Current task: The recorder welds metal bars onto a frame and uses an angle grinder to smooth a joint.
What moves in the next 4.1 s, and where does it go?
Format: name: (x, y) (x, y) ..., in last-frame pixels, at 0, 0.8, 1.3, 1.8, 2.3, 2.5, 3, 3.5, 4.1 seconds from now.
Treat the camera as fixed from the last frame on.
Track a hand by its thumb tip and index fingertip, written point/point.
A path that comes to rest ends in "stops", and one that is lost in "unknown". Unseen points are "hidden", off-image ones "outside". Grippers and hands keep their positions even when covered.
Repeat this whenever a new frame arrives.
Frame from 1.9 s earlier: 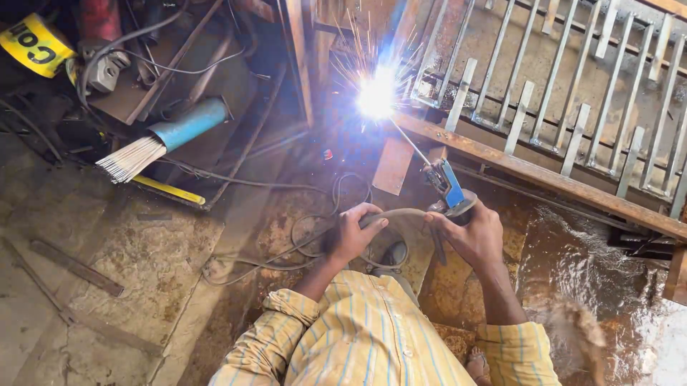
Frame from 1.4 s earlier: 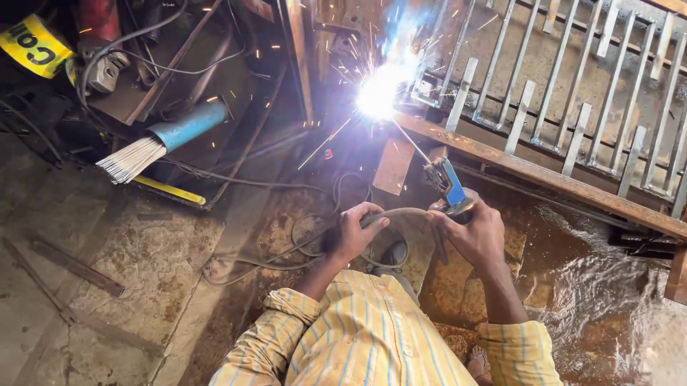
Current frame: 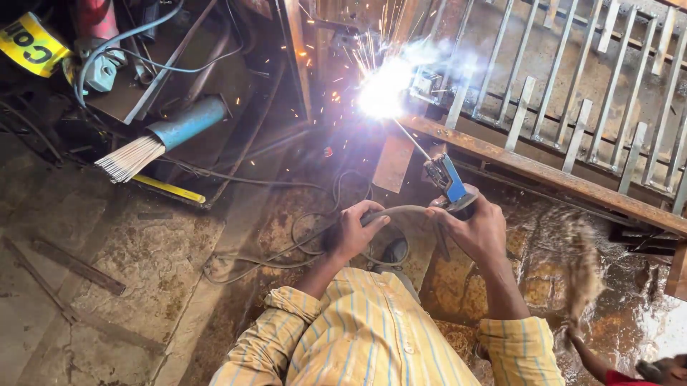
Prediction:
blue and black electrode holder with welding rod: (452, 186) (452, 185) (452, 184) (454, 185) (453, 183) (453, 181) (452, 182) (455, 186) (467, 263)
long grey welding cable: (399, 208) (399, 209) (398, 211) (398, 211) (398, 211) (399, 210) (398, 211) (401, 213) (416, 249)
left hand: (386, 218)/(381, 210) (387, 218)/(380, 210) (386, 219)/(380, 211) (385, 219)/(380, 211) (386, 219)/(379, 210) (386, 221)/(380, 211) (386, 221)/(380, 213) (388, 224)/(382, 214) (409, 254)/(407, 245)
right hand: (429, 213)/(451, 198) (432, 210)/(448, 195) (432, 209)/(449, 194) (434, 209)/(457, 200) (433, 208)/(450, 194) (433, 206)/(447, 195) (430, 208)/(452, 198) (432, 211)/(447, 200) (449, 288)/(473, 264)

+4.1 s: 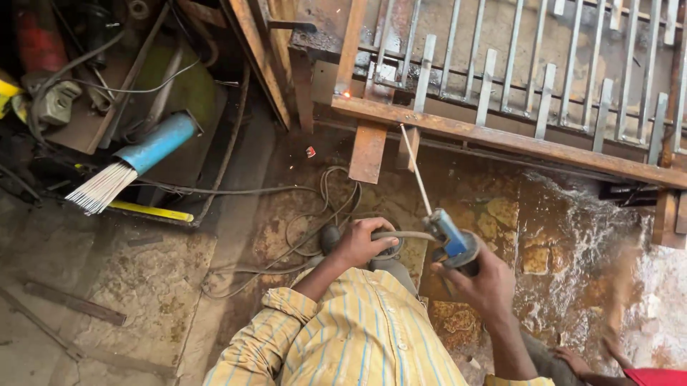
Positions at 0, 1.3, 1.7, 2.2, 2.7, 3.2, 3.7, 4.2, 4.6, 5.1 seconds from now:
blue and black electrode holder with welding rod: (453, 240) (422, 236) (422, 237) (421, 237) (421, 237) (422, 236) (410, 234) (423, 230) (424, 232) (445, 236)
long grey welding cable: (401, 234) (392, 234) (393, 234) (392, 233) (392, 233) (390, 232) (463, 244) (479, 244) (480, 236) (488, 247)
left hand: (395, 240)/(392, 231) (397, 240)/(393, 231) (397, 240)/(392, 231) (397, 241)/(393, 231) (398, 240)/(393, 230) (397, 240)/(393, 231) (390, 229)/(387, 219) (395, 227)/(388, 225) (380, 218)/(380, 210) (390, 214)/(388, 210)
right hand: (438, 268)/(459, 240) (417, 257)/(445, 223) (415, 258)/(443, 225) (416, 256)/(442, 225) (414, 258)/(441, 225) (414, 258)/(440, 226) (409, 255)/(435, 221) (418, 252)/(447, 219) (418, 254)/(448, 217) (430, 254)/(464, 224)

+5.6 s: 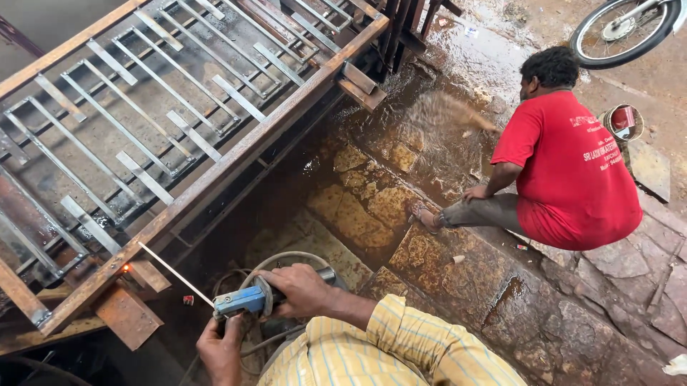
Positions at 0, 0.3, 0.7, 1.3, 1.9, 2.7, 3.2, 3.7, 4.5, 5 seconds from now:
blue and black electrode holder with welding rod: (255, 298) (256, 296) (255, 297) (254, 297) (267, 275) (291, 266) (279, 252) (261, 261) (258, 265) (264, 260)
long grey welding cable: (292, 254) (290, 254) (287, 256) (286, 254) (234, 305) (258, 308) (249, 325) (240, 328) (239, 325) (234, 328)
left hand: (237, 316)/(236, 309) (236, 314)/(234, 309) (235, 314)/(227, 311) (235, 317)/(232, 314) (217, 322)/(223, 326) (243, 335)/(244, 336) (235, 345)/(239, 351) (229, 350)/(232, 356) stops
right hand: (264, 322)/(257, 272) (264, 319)/(256, 271) (268, 316)/(255, 270) (266, 320)/(255, 269) (271, 308)/(266, 263) (293, 301)/(297, 282) (278, 274)/(282, 265) (262, 285)/(267, 273) (260, 291)/(262, 274) (264, 283)/(264, 270)

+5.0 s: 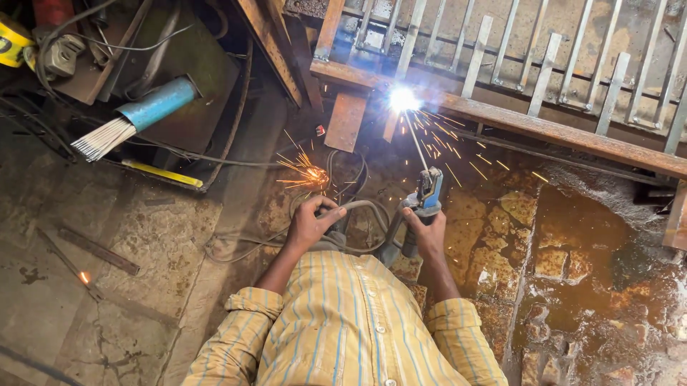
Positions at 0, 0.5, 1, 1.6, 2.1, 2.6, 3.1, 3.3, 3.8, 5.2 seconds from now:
blue and black electrode holder with welding rod: (426, 199) (421, 197) (418, 197) (419, 193) (421, 191) (423, 189) (431, 191) (444, 200) (502, 259) (492, 239)
long grey welding cable: (361, 203) (356, 199) (356, 200) (355, 198) (355, 198) (355, 198) (356, 192) (364, 193) (395, 210) (406, 213)
left hand: (343, 211)/(335, 211) (342, 211)/(334, 209) (344, 213)/(334, 210) (343, 212)/(334, 210) (342, 212)/(334, 208) (342, 211)/(334, 208) (340, 208)/(334, 207) (342, 207)/(336, 207) (364, 215)/(359, 210) (438, 276)/(438, 247)
right hand: (405, 210)/(413, 202) (401, 209)/(407, 200) (399, 208)/(405, 197) (400, 205)/(405, 195) (402, 202)/(408, 191) (403, 200)/(408, 189) (412, 203)/(419, 193) (425, 214)/(438, 187) (505, 272)/(494, 232) (508, 269)/(476, 237)

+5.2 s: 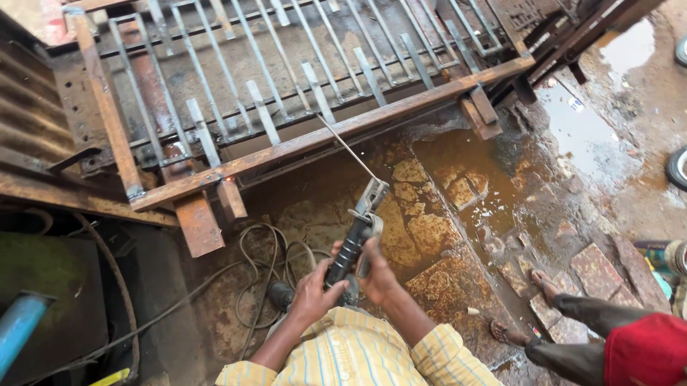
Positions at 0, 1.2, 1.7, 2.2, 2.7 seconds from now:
blue and black electrode holder with welding rod: (359, 227) (397, 193) (400, 204) (432, 207) (598, 124)
long grey welding cable: (281, 263) (311, 245) (301, 249) (308, 253) (363, 223)
left hand: (348, 286)/(335, 264) (260, 371)/outside (272, 312)/(262, 328) (271, 306)/(256, 316) (284, 307)/(270, 321)
right hand: (378, 240)/(349, 235) (384, 204)/(393, 200) (427, 203)/(404, 202) (434, 219)/(423, 198) (601, 144)/(597, 119)

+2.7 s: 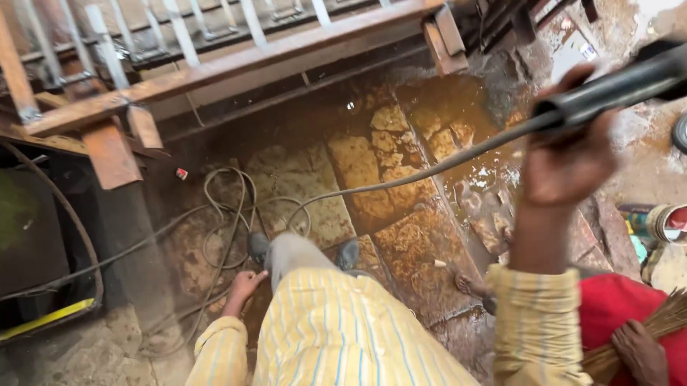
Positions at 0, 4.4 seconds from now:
blue and black electrode holder with welding rod: (617, 88) outside
long grey welding cable: (343, 193) (248, 223)
left hand: (268, 272)/(253, 285) (200, 278)/(200, 273)
right hand: (616, 113)/(617, 81) (488, 244)/(484, 235)

